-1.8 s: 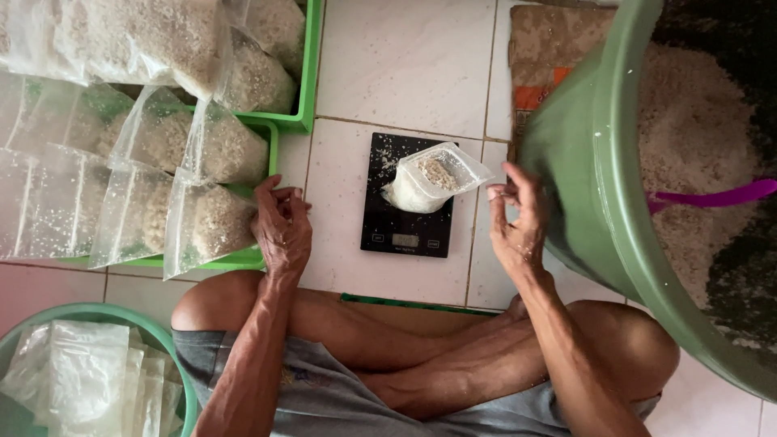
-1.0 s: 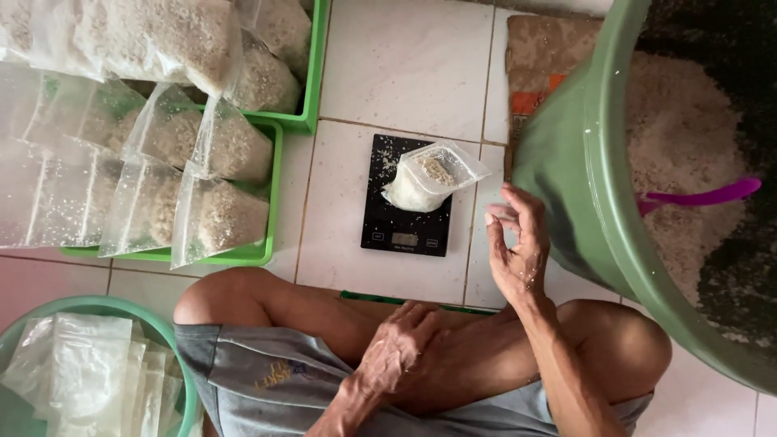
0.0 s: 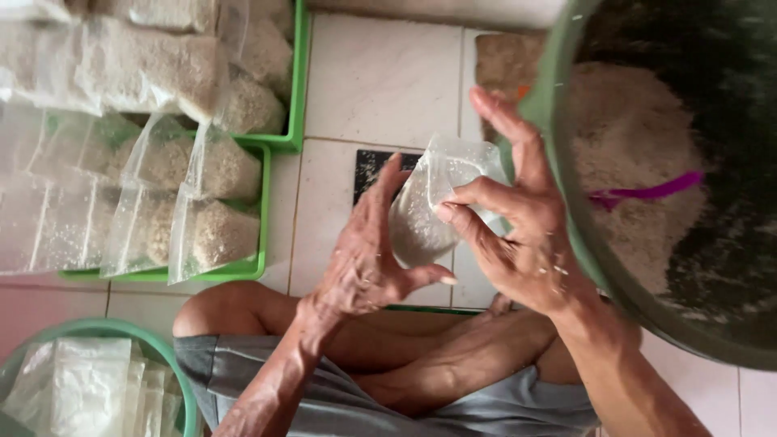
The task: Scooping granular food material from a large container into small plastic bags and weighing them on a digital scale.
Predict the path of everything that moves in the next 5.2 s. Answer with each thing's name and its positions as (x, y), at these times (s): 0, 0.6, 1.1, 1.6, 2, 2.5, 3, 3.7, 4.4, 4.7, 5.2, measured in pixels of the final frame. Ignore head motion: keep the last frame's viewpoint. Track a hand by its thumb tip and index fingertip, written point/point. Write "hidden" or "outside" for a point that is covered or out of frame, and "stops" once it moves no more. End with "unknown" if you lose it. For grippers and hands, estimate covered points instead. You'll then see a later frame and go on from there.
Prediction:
clear zip bag filled with grains: (435, 204) (637, 183) (604, 167) (591, 166) (595, 166) (566, 165) (552, 169) (514, 175) (416, 194) (406, 207) (421, 209)
left hand: (451, 285)/(395, 166) (639, 223)/(657, 153) (619, 207)/(595, 148) (613, 197)/(591, 143) (629, 199)/(603, 142) (617, 207)/(592, 147) (590, 203)/(580, 154) (564, 219)/(536, 170) (365, 243)/(349, 162) (353, 207)/(372, 159) (383, 207)/(397, 180)
right hand: (437, 213)/(449, 216) outside outside/(745, 195) (756, 189)/(726, 197) outside/(751, 196) outside outside/(774, 185) (701, 227)/(720, 189) (474, 209)/(458, 220) (450, 213)/(439, 221) (464, 205)/(453, 212)

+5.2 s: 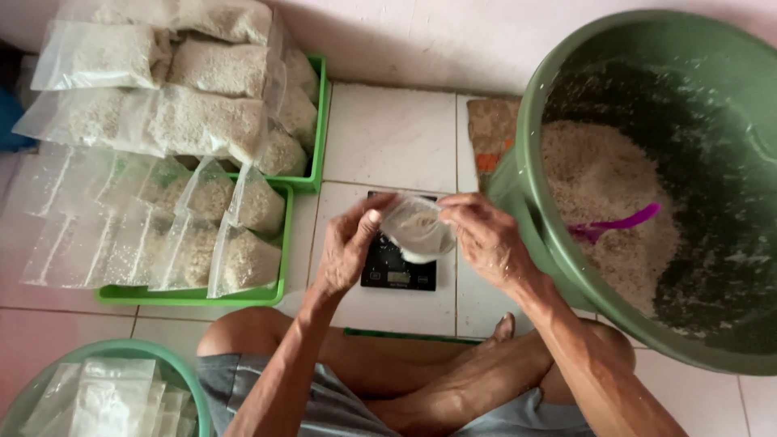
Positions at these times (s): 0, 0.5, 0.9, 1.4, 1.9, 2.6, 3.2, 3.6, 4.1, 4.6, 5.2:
left hand: (385, 217)/(396, 198) (396, 196)/(404, 193) (393, 207)/(399, 197) (367, 212)/(373, 189) (291, 240)/(293, 226) (301, 243)/(303, 234) (403, 331)/(413, 299) (431, 327)/(435, 314) (428, 327)/(433, 317) (394, 302)/(402, 294) (343, 198)/(347, 185)
right hand: (450, 216)/(442, 222) (458, 213)/(452, 215) (443, 218)/(441, 202) (451, 222)/(459, 191) (469, 283)/(469, 278) (470, 267)/(469, 267) (472, 264)/(476, 268) (471, 266)/(473, 266) (468, 268)/(470, 265) (478, 269)/(469, 256) (463, 220)/(467, 201)

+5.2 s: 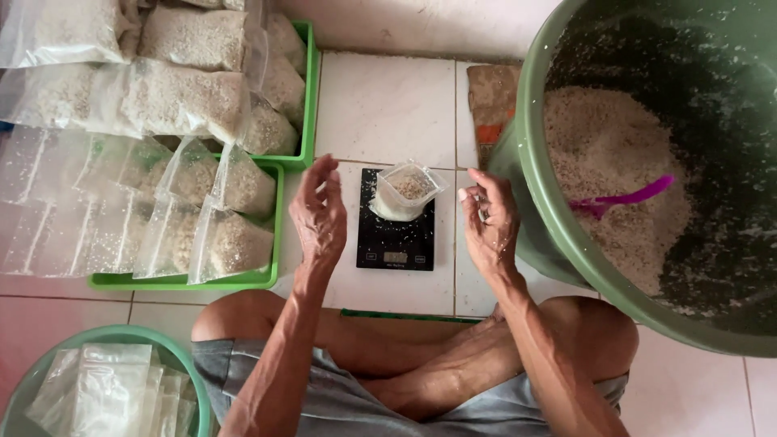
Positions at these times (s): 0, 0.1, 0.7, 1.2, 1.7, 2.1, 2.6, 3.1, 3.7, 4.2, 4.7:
clear zip bag filled with grains: (404, 193) (404, 193) (404, 193) (405, 193) (434, 248) (459, 274) (471, 270) (470, 281) (443, 285) (442, 286) (418, 273)
left hand: (336, 173)/(340, 159) (335, 173)/(333, 155) (393, 184)/(384, 159) (373, 166)/(378, 179) (373, 258)/(375, 266) (441, 315)/(435, 325) (474, 333)/(467, 304) (498, 320)/(495, 307) (433, 301)/(447, 308) (435, 314)/(437, 302) (412, 297)/(407, 302)
right hand: (462, 194)/(466, 174) (463, 195)/(471, 172) (445, 194)/(450, 166) (456, 177)/(449, 178) (546, 240)/(538, 239) (507, 307)/(545, 283) (521, 289)/(530, 277) (522, 308)/(522, 308) (496, 292)/(495, 295) (494, 291)/(496, 293) (485, 291)/(473, 293)

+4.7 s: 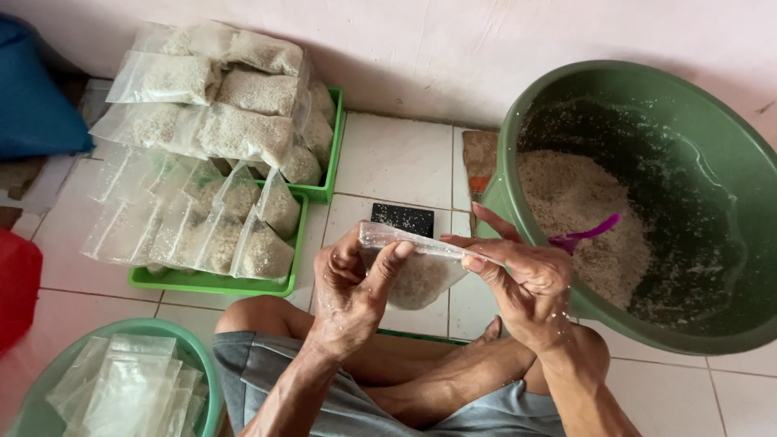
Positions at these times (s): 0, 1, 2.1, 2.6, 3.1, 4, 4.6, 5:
clear zip bag filled with grains: (419, 267) (408, 269) (364, 260) (312, 175) (258, 89) (252, 81) (270, 68) (281, 82)
left hand: (415, 248)/(412, 255) (387, 260)/(387, 258) (296, 242)/(316, 232) (219, 161)/(234, 176) (175, 76)/(184, 85) (176, 78)/(166, 79) (147, 265)/(141, 250) (192, 359)/(187, 351)
right hand: (465, 256)/(457, 258) (418, 304)/(417, 261) (384, 267)/(394, 244) (300, 167)/(329, 146) (263, 72)/(287, 68) (236, 91)/(228, 52) (245, 110)/(226, 67) (176, 254)/(151, 224)

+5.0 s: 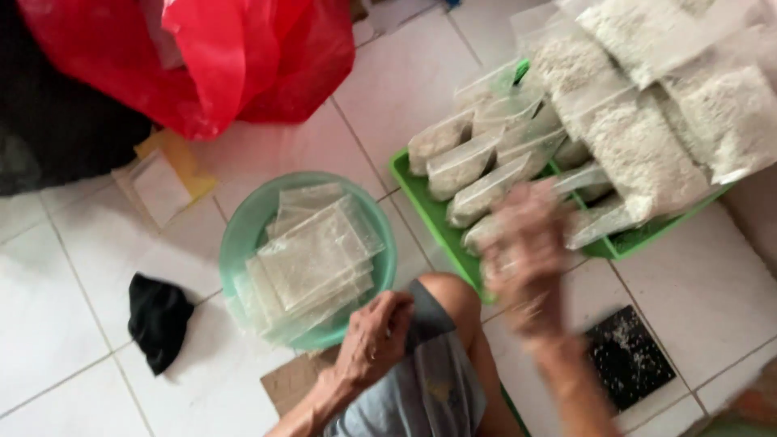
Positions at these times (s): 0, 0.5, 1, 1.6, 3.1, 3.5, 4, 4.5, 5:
clear plastic zip bag: (318, 252) (318, 252) (300, 273) (439, 358) outside outside outside outside outside
left hand: (406, 314)/(409, 304) (359, 273)/(320, 212) (357, 283)/(329, 212) (476, 420)/(486, 325) outside outside outside outside outside
right hand: (490, 234)/(504, 193) (317, 355)/(316, 332) (339, 357)/(340, 329) (512, 364)/(500, 352) outside outside outside outside outside

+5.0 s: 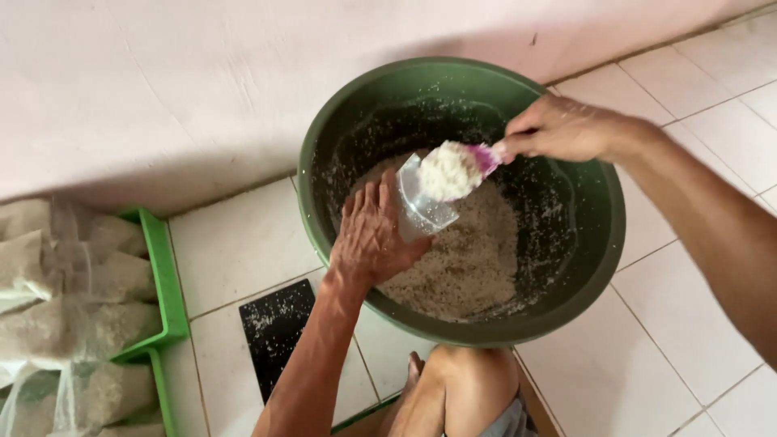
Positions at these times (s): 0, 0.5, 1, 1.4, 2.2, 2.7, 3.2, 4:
clear plastic zip bag: (422, 200) (425, 201) (401, 191) (389, 183) (400, 192) (409, 199) (399, 195) (392, 190)
purple plastic scoop: (474, 164) (450, 176) (442, 141) (449, 193) (473, 186) (439, 161) (448, 129) (440, 258)
left hand: (433, 244)/(389, 169) (432, 239)/(390, 173) (421, 216)/(381, 169) (417, 208)/(370, 169) (419, 222)/(379, 172) (419, 228)/(374, 178) (415, 221)/(375, 175) (414, 212)/(373, 173)
right hand: (507, 150)/(511, 161) (482, 175)/(475, 162) (483, 132)/(492, 133) (481, 188)/(484, 185) (498, 172)/(503, 180) (464, 137)/(483, 144) (484, 109)/(511, 139) (447, 248)/(463, 243)

